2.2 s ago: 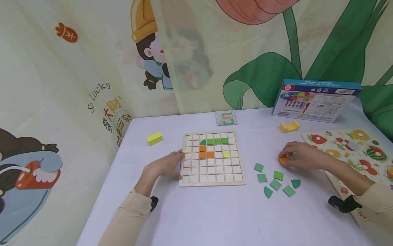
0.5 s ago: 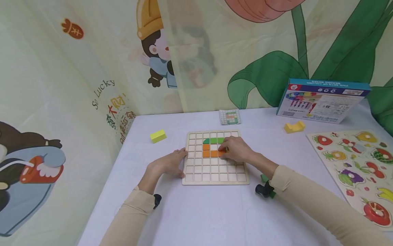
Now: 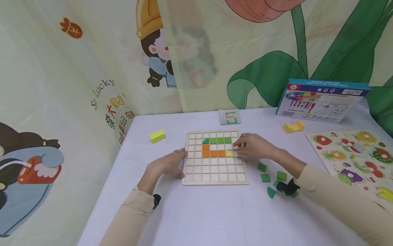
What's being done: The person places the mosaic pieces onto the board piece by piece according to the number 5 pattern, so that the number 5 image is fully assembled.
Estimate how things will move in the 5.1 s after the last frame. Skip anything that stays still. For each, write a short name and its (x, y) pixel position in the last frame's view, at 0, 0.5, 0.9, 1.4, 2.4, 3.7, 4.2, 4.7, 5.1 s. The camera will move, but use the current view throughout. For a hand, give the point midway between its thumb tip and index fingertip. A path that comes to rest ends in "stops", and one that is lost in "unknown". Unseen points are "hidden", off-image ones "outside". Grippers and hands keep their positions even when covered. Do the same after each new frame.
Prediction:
green square tile: (262, 167) (262, 167) (262, 167) (260, 165) (230, 160) stops
green square tile: (265, 178) (265, 178) (265, 178) (265, 178) (265, 178) (265, 178) (265, 177) (248, 169) (231, 168)
right hand: (235, 152) (263, 168) (261, 169) (259, 167) (230, 163) (269, 173) (264, 180) (247, 171) (232, 170)

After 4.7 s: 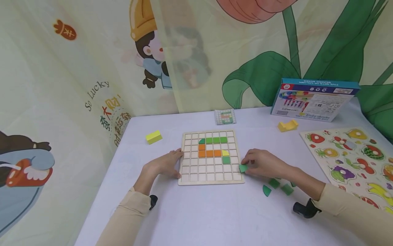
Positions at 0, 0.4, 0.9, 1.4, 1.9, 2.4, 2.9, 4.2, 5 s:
green square tile: (243, 168) (227, 167) stops
green quarter-circle tile: (266, 191) (266, 191) (266, 191) (266, 191) (266, 190) (264, 188) (252, 178) (228, 176) (228, 174)
right hand: (242, 170) (227, 169) (227, 170) (238, 164) (263, 184) (264, 193) (253, 180) (229, 177) (240, 165)

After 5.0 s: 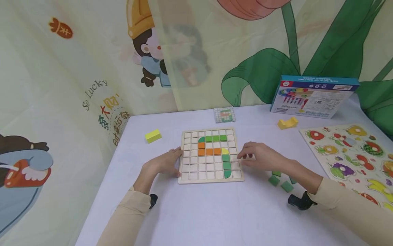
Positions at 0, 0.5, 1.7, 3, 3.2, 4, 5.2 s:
green square tile: (287, 187) (287, 187) (290, 189) (220, 172) stops
right hand: (240, 163) (276, 172) (284, 187) (221, 175) (219, 176) (221, 176) (271, 182)

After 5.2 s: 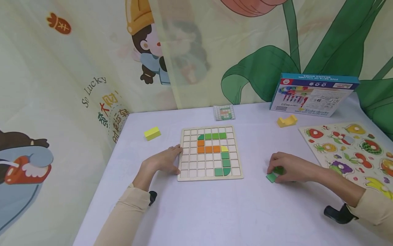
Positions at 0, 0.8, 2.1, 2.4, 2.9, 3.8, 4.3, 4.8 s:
green square tile: (271, 178) (221, 170) (209, 173) stops
green quarter-circle tile: (294, 177) (294, 177) (294, 177) (294, 177) (295, 176) (252, 164) (201, 172) (201, 171)
right hand: (270, 180) (222, 173) (211, 174) (238, 164) (292, 181) (251, 169) (203, 176) (201, 176)

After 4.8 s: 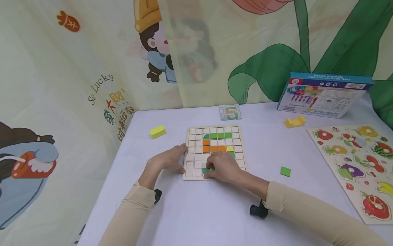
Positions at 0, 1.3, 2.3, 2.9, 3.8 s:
light green square tile: (286, 172) (285, 171) (271, 161) (218, 160) hidden
right hand: (206, 175) (276, 170) (270, 164) (217, 162) unknown

